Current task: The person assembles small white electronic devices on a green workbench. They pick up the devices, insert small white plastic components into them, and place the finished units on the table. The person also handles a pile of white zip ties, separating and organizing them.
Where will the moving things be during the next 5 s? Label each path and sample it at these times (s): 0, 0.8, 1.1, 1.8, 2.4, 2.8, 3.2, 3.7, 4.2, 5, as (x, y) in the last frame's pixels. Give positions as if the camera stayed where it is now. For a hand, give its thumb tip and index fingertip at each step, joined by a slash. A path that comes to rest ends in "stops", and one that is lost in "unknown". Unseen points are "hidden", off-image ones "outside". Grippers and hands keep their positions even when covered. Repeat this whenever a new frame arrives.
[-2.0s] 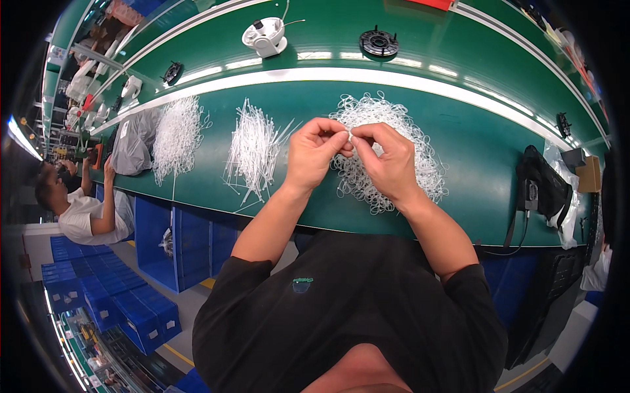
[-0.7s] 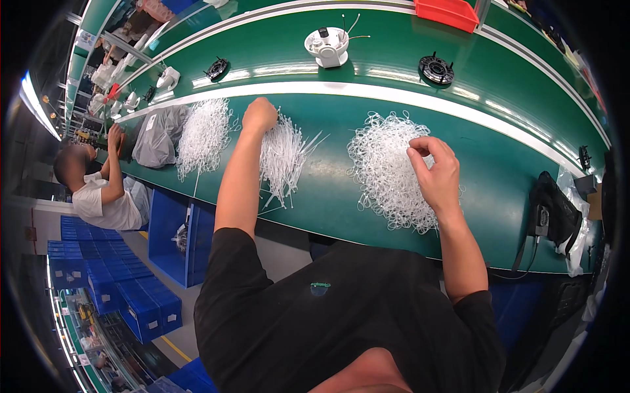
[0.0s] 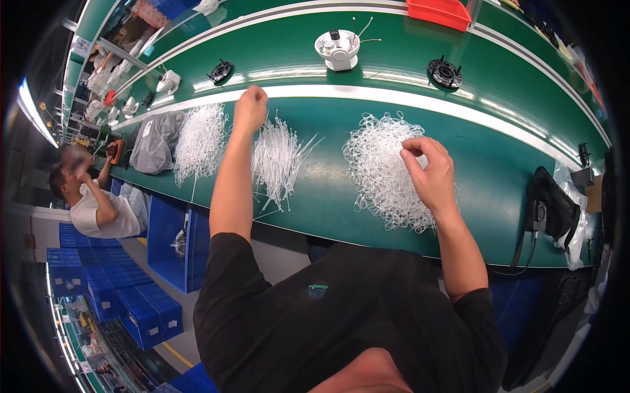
white zip tie: (264, 102) (378, 137) (371, 139) (375, 149) hidden hidden hidden hidden hidden hidden
white zip tie: hidden hidden hidden hidden hidden (275, 105) (347, 122) (384, 136) (380, 139) hidden
left hand: (263, 98)/(264, 97) (370, 142)/(371, 136) (363, 136)/(364, 132) (364, 145)/(364, 141) (278, 109)/(274, 111) (276, 97)/(274, 99) (334, 108)/(336, 107) (376, 141)/(377, 137) (374, 138)/(375, 134) (294, 129)/(289, 130)
right hand: (404, 152)/(408, 147) (384, 143)/(387, 137) (379, 148)/(381, 142) (382, 150)/(385, 146) (398, 150)/(403, 146) (395, 153)/(400, 146) (368, 150)/(376, 130) (390, 140)/(393, 134) (387, 145)/(388, 140) (408, 146)/(410, 143)

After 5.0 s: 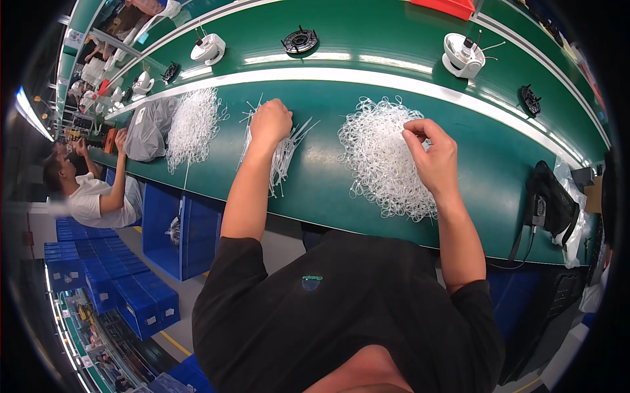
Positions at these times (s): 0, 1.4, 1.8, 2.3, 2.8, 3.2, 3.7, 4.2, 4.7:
white round electronic device: (463, 56) (463, 56) (463, 56) (463, 56) (463, 56) (530, 82) (510, 120) (483, 147) (483, 150)
white zip tie: hidden (383, 126) (380, 129) (388, 135) (415, 148) (406, 147) (428, 123) (465, 122) (466, 123)
left hand: (289, 113)/(283, 114) (378, 129)/(376, 124) (377, 128)/(375, 123) (387, 138)/(390, 131) (411, 151)/(409, 148) (404, 143)/(403, 137) (426, 118)/(427, 120) (467, 121)/(463, 122) (466, 123)/(463, 124)
right hand: (406, 132)/(409, 129) (390, 131)/(394, 123) (388, 134)/(390, 129) (393, 140)/(401, 133) (423, 151)/(422, 144) (508, 84)/(509, 77) (502, 136)/(503, 128) (513, 146)/(507, 147) (491, 120)/(488, 115)

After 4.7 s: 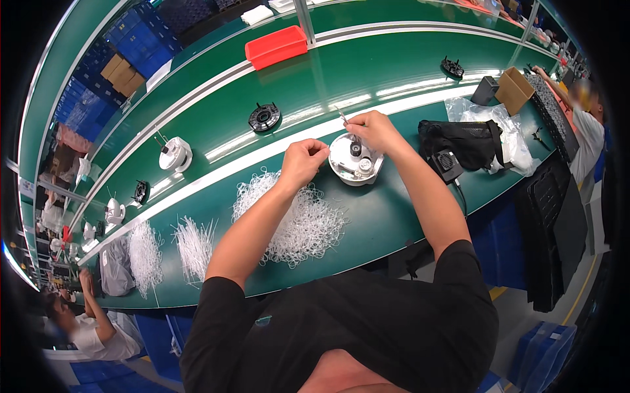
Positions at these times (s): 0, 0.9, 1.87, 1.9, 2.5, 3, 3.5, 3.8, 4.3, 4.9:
white round electronic device: (355, 159) (352, 159) (350, 163) (349, 162) (357, 107) (369, 80) (427, 66) stops
white round electronic device: (175, 155) (175, 155) (175, 155) (175, 155) (175, 155) (200, 137) (298, 152) (326, 166) (330, 157) (343, 148)
white zip tie: (328, 149) (338, 130) (344, 142) (343, 141) hidden hidden hidden hidden hidden hidden
left hand: (327, 150)/(327, 151) (337, 132)/(335, 132) (341, 146)/(336, 146) (338, 145)/(334, 145) (235, 128)/(240, 134) (219, 132)/(223, 134) (301, 160)/(308, 151) (331, 164)/(336, 164) (328, 190)/(324, 187) (335, 196)/(333, 193)
right hand: (349, 129)/(348, 126) (344, 127)/(339, 123) (354, 148)/(351, 143) (356, 148)/(353, 143) (380, 97)/(382, 101) (393, 79)/(404, 81) (330, 129)/(324, 120) (352, 131)/(347, 133) (355, 123)/(351, 121) (359, 124)/(356, 122)

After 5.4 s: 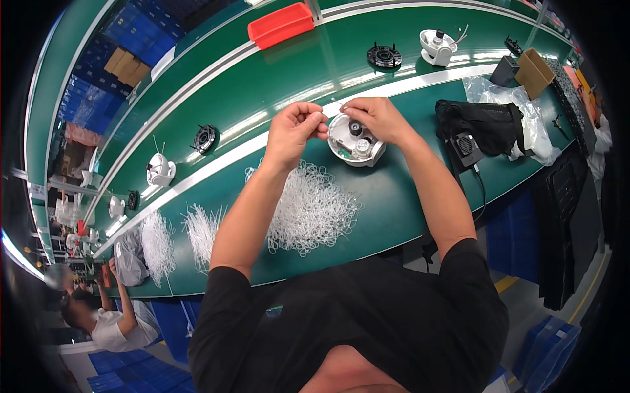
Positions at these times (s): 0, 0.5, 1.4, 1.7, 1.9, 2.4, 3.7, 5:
white round electronic device: (356, 139) (359, 137) (353, 138) (351, 141) (349, 141) (349, 143) (351, 107) (361, 60)
white zip tie: (324, 115) (336, 107) (342, 111) (343, 113) (344, 113) (349, 114) hidden hidden
left hand: (318, 113)/(320, 111) (330, 106)/(334, 103) (337, 112)/(339, 113) (338, 112)/(341, 114) (340, 111)/(342, 117) (347, 126)/(344, 125) (325, 110)/(329, 115) (337, 179)/(337, 173)
right hand: (347, 111)/(344, 109) (345, 111)/(343, 112) (347, 115)/(345, 114) (350, 117)/(343, 112) (348, 116)/(341, 109) (355, 101)/(350, 107) (388, 97)/(383, 99) (373, 110)/(373, 107)

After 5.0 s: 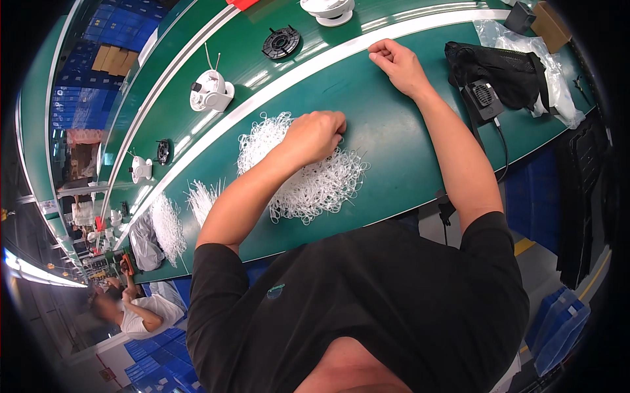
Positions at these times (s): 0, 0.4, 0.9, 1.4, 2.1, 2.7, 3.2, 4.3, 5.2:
white round electronic device: (211, 92) (211, 92) (211, 92) (211, 92) (250, 66) (323, 94) (314, 98) (304, 105) (293, 111)
white zip tie: hidden hidden hidden (288, 81) hidden hidden (309, 50) (332, 53) hidden
left hand: (337, 136)/(337, 129) (337, 120)/(332, 113) (342, 128)/(342, 123) (284, 84)/(286, 81) (251, 67)/(257, 68) (321, 85)/(322, 88) (295, 51)/(297, 44) (330, 56)/(326, 55) (323, 68)/(323, 66)
right hand: (372, 55)/(372, 51) (371, 57)/(371, 53) (372, 56)/(372, 53) (374, 58)/(373, 53) (309, 65)/(316, 49) (347, 48)/(349, 49) (335, 54)/(330, 53) (341, 55)/(339, 58) (344, 51)/(345, 55)

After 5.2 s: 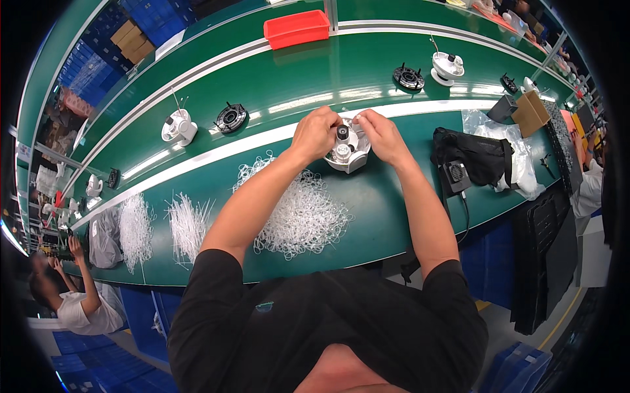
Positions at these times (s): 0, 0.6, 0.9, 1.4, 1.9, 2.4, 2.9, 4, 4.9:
white round electronic device: (346, 145) (349, 145) (349, 121) (359, 80) stops
white round electronic device: (179, 128) (179, 128) (179, 128) (179, 128) (179, 128) (179, 128) (179, 128) (269, 98) (345, 150)
white zip tie: hidden hidden hidden hidden hidden (329, 190) (305, 160) hidden (320, 106)
left hand: (337, 128)/(338, 126) (332, 122)/(324, 119) (320, 106)/(322, 118) (327, 107)/(322, 111) (321, 191)/(323, 181) (323, 190)/(322, 185) (305, 167)/(301, 162) (252, 106)/(259, 110) (314, 103)/(315, 98)
right hand: (360, 119)/(358, 122) (362, 121)/(362, 116) (383, 113)/(383, 112) (375, 119)/(379, 112) (372, 119)/(373, 115) (370, 120)/(371, 117) (371, 122)/(372, 119) (336, 117)/(336, 107) (346, 117)/(342, 115)

